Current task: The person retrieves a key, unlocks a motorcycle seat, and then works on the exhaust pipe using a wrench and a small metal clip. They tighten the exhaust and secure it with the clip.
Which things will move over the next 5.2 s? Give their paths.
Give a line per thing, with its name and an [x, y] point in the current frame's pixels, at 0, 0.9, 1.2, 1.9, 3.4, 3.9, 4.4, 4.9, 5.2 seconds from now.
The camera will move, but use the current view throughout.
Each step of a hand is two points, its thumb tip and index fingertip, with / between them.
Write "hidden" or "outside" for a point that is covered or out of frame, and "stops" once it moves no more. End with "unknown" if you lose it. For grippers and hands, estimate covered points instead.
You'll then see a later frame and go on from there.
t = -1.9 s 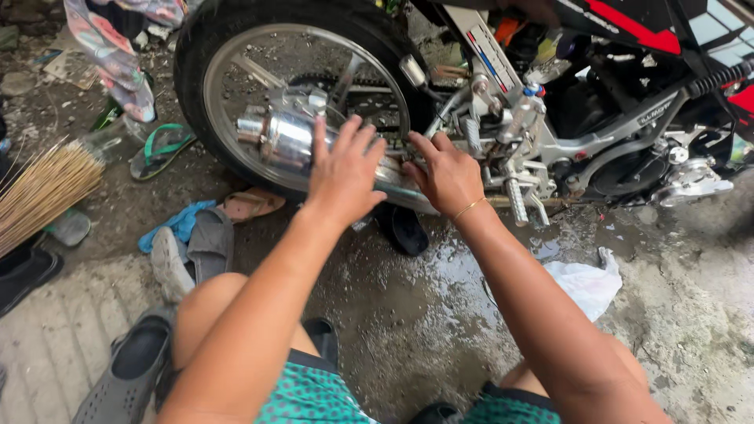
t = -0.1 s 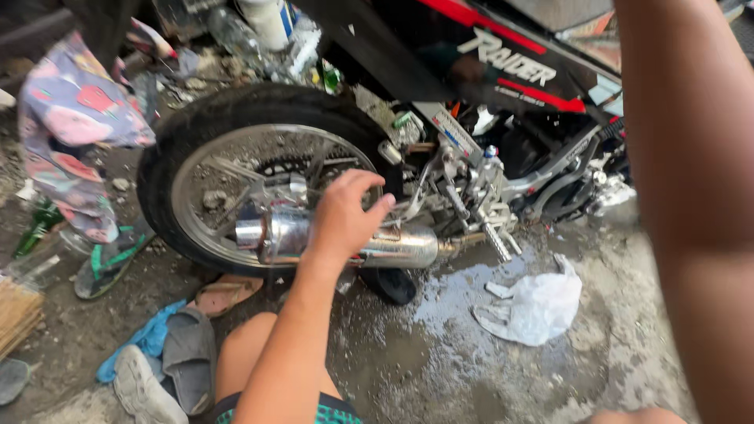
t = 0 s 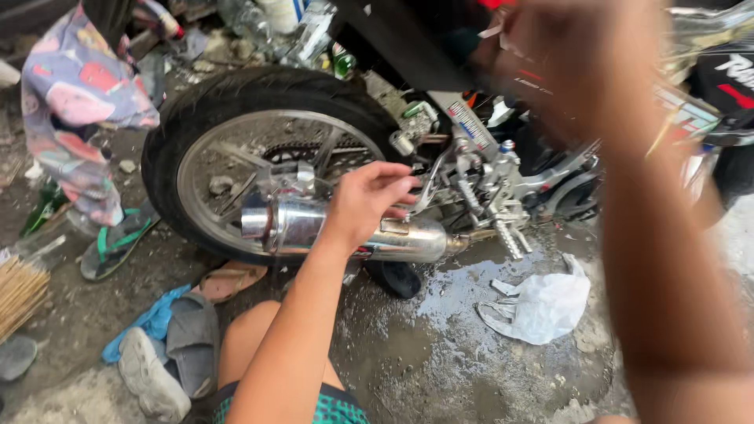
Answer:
small metal bolt: hidden [402, 176] [394, 182] hidden [401, 226] [408, 224] [409, 226] hidden hidden
left hand: [404, 181]/[409, 172] [388, 175]/[389, 168] [387, 174]/[390, 160] [384, 190]/[390, 188] [395, 200]/[392, 190] [400, 202]/[399, 200] stops
right hand: [529, 44]/[523, 32] [412, 176]/[405, 170] [403, 190]/[401, 182] [406, 206]/[397, 204] [398, 220]/[410, 224] stops

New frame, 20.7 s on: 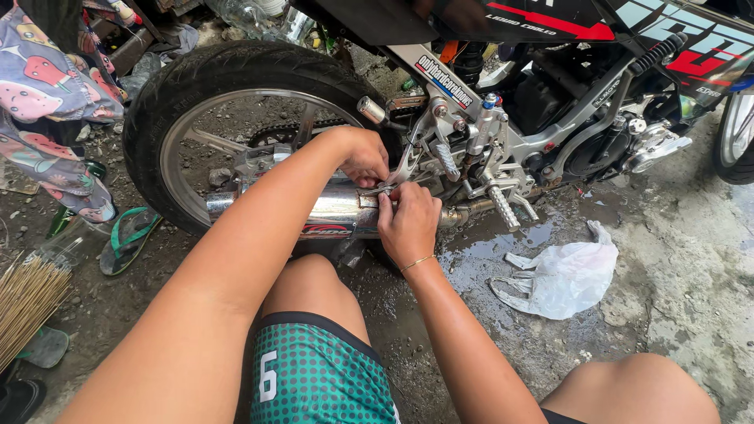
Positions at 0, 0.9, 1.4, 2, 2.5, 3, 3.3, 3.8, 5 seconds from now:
Y-shaped socket wrench: hidden hidden outside outside [538, 334] [417, 311] [409, 301] [401, 316] outside
left hand: [386, 179]/[383, 179] [384, 183]/[392, 178] [368, 206]/[363, 176] [462, 247]/[430, 222] [456, 272]/[455, 277] [361, 185]/[361, 187] [373, 195]/[375, 197] [248, 185]/[260, 187] [212, 90]/[262, 95]
right hand: [382, 196]/[393, 200] [381, 198]/[393, 202] outside outside [514, 354]/[507, 344] [418, 326]/[423, 319] [399, 304]/[404, 297] [396, 318]/[401, 311] [352, 400]/[352, 405]

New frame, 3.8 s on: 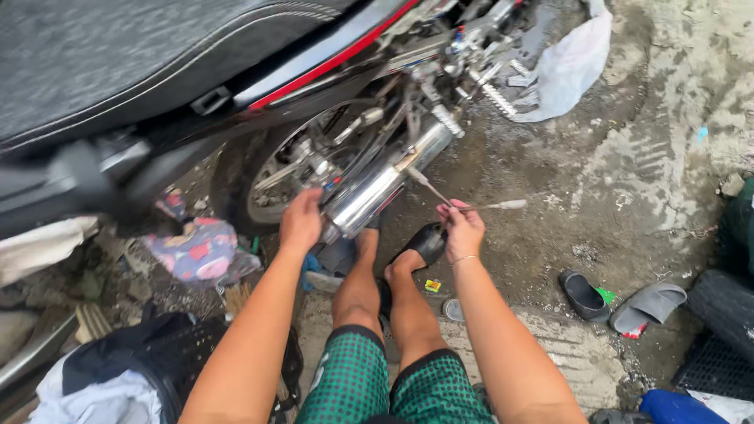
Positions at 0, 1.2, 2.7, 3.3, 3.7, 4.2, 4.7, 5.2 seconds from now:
Y-shaped socket wrench: [456, 207] [465, 298] [457, 193] [458, 192] [437, 207] [454, 195] [462, 213] [458, 199]
left hand: [315, 202]/[319, 193] [293, 210]/[300, 172] [396, 148]/[389, 157] [393, 150]/[391, 156] [395, 148]/[394, 153] stops
right hand: [454, 209]/[453, 202] [464, 284]/[464, 283] [458, 196]/[453, 196] [457, 203]/[456, 204] [448, 193]/[440, 200] [455, 202]/[450, 193] [469, 212]/[459, 205] [454, 198]/[454, 194]

